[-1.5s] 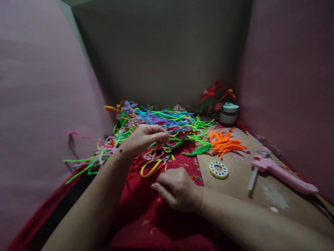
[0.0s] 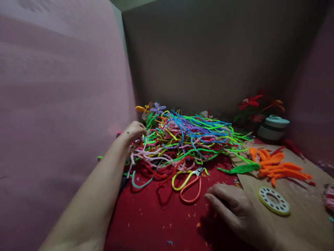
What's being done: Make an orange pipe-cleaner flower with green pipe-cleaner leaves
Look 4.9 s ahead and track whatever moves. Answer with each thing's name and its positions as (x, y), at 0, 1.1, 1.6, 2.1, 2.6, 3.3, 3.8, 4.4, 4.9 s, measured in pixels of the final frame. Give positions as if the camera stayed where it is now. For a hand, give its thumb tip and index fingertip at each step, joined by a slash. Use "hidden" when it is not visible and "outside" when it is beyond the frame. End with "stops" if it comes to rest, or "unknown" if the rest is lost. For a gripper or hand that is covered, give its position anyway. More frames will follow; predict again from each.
long green pipe cleaner: (148, 132) (142, 121) (145, 123) (145, 100) (235, 191) (224, 175) (227, 180) (226, 181) (223, 183)
pile of multicolored pipe cleaners: (183, 138) (183, 138) (183, 138) (183, 138) (183, 138) (183, 138) (183, 138) (188, 136) (192, 135)
left hand: (147, 135)/(146, 134) (131, 122)/(131, 122) (133, 121)/(130, 122) (120, 109)/(118, 111) (218, 227)/(232, 242) (184, 170)/(180, 176) (183, 115)/(178, 107) (183, 138)/(182, 133) (186, 130)/(183, 124)
right hand: (209, 195)/(212, 208) (208, 195)/(213, 207) (208, 196)/(213, 208) (207, 193)/(211, 205) (222, 177)/(206, 181) (225, 159)/(211, 163) (217, 180)/(203, 183) (215, 187)/(204, 185) (215, 195)/(203, 190)

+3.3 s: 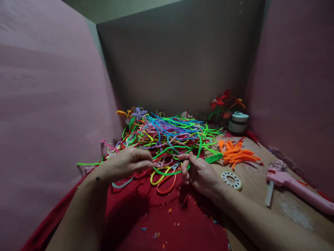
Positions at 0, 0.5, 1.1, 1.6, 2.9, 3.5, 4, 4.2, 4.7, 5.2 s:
long green pipe cleaner: (188, 166) (188, 169) (188, 170) (186, 172) (207, 153) (193, 170) (191, 172) (191, 171) (198, 163) (194, 165)
pile of multicolored pipe cleaners: (163, 137) (163, 137) (165, 136) (167, 135) (176, 132) (176, 132) (176, 132) (171, 134) (167, 138) (167, 138)
left hand: (153, 165)/(151, 171) (159, 118)/(155, 111) (160, 138)/(161, 134) (163, 131)/(161, 126) unknown
right hand: (189, 153)/(179, 158) (179, 171)/(170, 175) (178, 176)/(171, 176) (177, 183)/(170, 180) (190, 161)/(192, 163) (179, 171)/(175, 180) (177, 178)/(171, 185) (178, 176)/(173, 184) (187, 157)/(179, 167) (188, 157)/(184, 162)

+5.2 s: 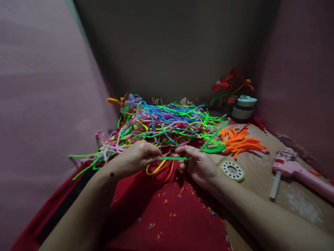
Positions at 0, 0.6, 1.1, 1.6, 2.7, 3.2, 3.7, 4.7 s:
long green pipe cleaner: (191, 156) (181, 157) (169, 172) (169, 172) hidden hidden hidden hidden
crooked green pipe cleaner: hidden hidden hidden hidden hidden (113, 144) (101, 144) (21, 149)
left hand: (162, 160)/(162, 164) (130, 128)/(139, 131) (109, 143)/(109, 140) (101, 147)/(106, 143) unknown
right hand: (184, 147)/(179, 153) (179, 152)/(180, 164) (160, 179)/(157, 195) (123, 165)/(121, 171) (122, 147)/(118, 140) (125, 146)/(121, 139) (116, 143)/(121, 147) unknown

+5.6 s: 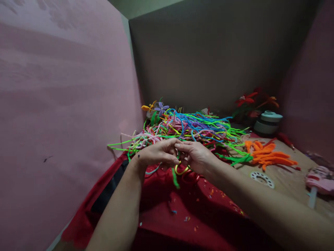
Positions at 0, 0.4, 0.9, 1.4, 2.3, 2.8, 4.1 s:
long green pipe cleaner: hidden hidden (200, 169) (211, 156) (197, 171) (200, 171) (211, 167)
crooked green pipe cleaner: (175, 174) (194, 160) (203, 159) (186, 141) (132, 140) (135, 144) (135, 144)
left hand: (181, 162)/(184, 149) (177, 147)/(177, 137) (193, 148)/(193, 145) (190, 139)/(191, 141) (138, 128)/(138, 128) (166, 134)/(167, 132) (160, 134)/(158, 137)
right hand: (173, 146)/(176, 147) (188, 152)/(189, 153) (203, 157)/(200, 157) (202, 167)/(202, 170) (199, 171)/(195, 173) (200, 167)/(197, 168) (195, 145)/(200, 150)

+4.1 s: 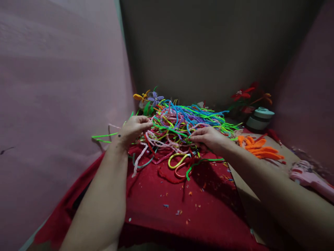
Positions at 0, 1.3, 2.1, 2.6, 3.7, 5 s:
long green pipe cleaner: (202, 160) (202, 160) (202, 160) (202, 160) (202, 160) (218, 162)
long green pipe cleaner: hidden (201, 106) (202, 103) (201, 111) (284, 126) (263, 113)
pile of multicolored pipe cleaners: (180, 125) (176, 118) (180, 116) (180, 117) (186, 123) (186, 123)
left hand: (153, 126)/(151, 129) (160, 132)/(163, 126) (173, 117)/(174, 113) (156, 105)/(156, 107) (195, 126)/(195, 129) (215, 165)/(211, 167)
right hand: (190, 139)/(195, 144) (188, 109)/(188, 110) (191, 112)/(193, 112) (191, 112)/(191, 110) (246, 120)/(240, 116) (259, 117)/(255, 115)

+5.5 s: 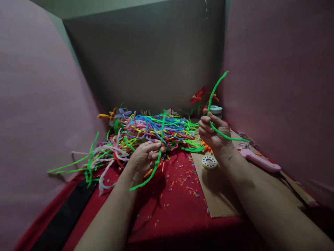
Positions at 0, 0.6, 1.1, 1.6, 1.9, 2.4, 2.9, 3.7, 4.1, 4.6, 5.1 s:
long green pipe cleaner: (159, 155) (166, 143) (163, 143) (176, 141) (185, 131) (190, 127) (186, 129) (171, 145) stops
long green pipe cleaner: (209, 114) (166, 134) (167, 140) (180, 135) (188, 128) (196, 124) (189, 128) (171, 144) (173, 144) (169, 144) (169, 143)
short green pipe cleaner: hidden hidden hidden (164, 171) (169, 157) (167, 158) (172, 190) stops
left hand: (162, 145)/(162, 144) (169, 144)/(169, 144) (171, 147)/(169, 146) (178, 156)/(176, 152) (172, 151)/(171, 154) (169, 151)/(170, 151) (181, 153)/(179, 144) (172, 145)/(170, 144) (170, 149)/(172, 148) (171, 147)/(171, 146) (170, 147)/(166, 148)
right hand: (206, 115)/(202, 114) (178, 140)/(173, 137) (176, 146)/(171, 145) (176, 137)/(181, 144) (187, 125)/(190, 129) (196, 120)/(198, 122) (189, 122)/(191, 127) (171, 143)/(172, 147) (172, 145)/(172, 147) (172, 144)/(169, 148) (170, 146)/(173, 150)

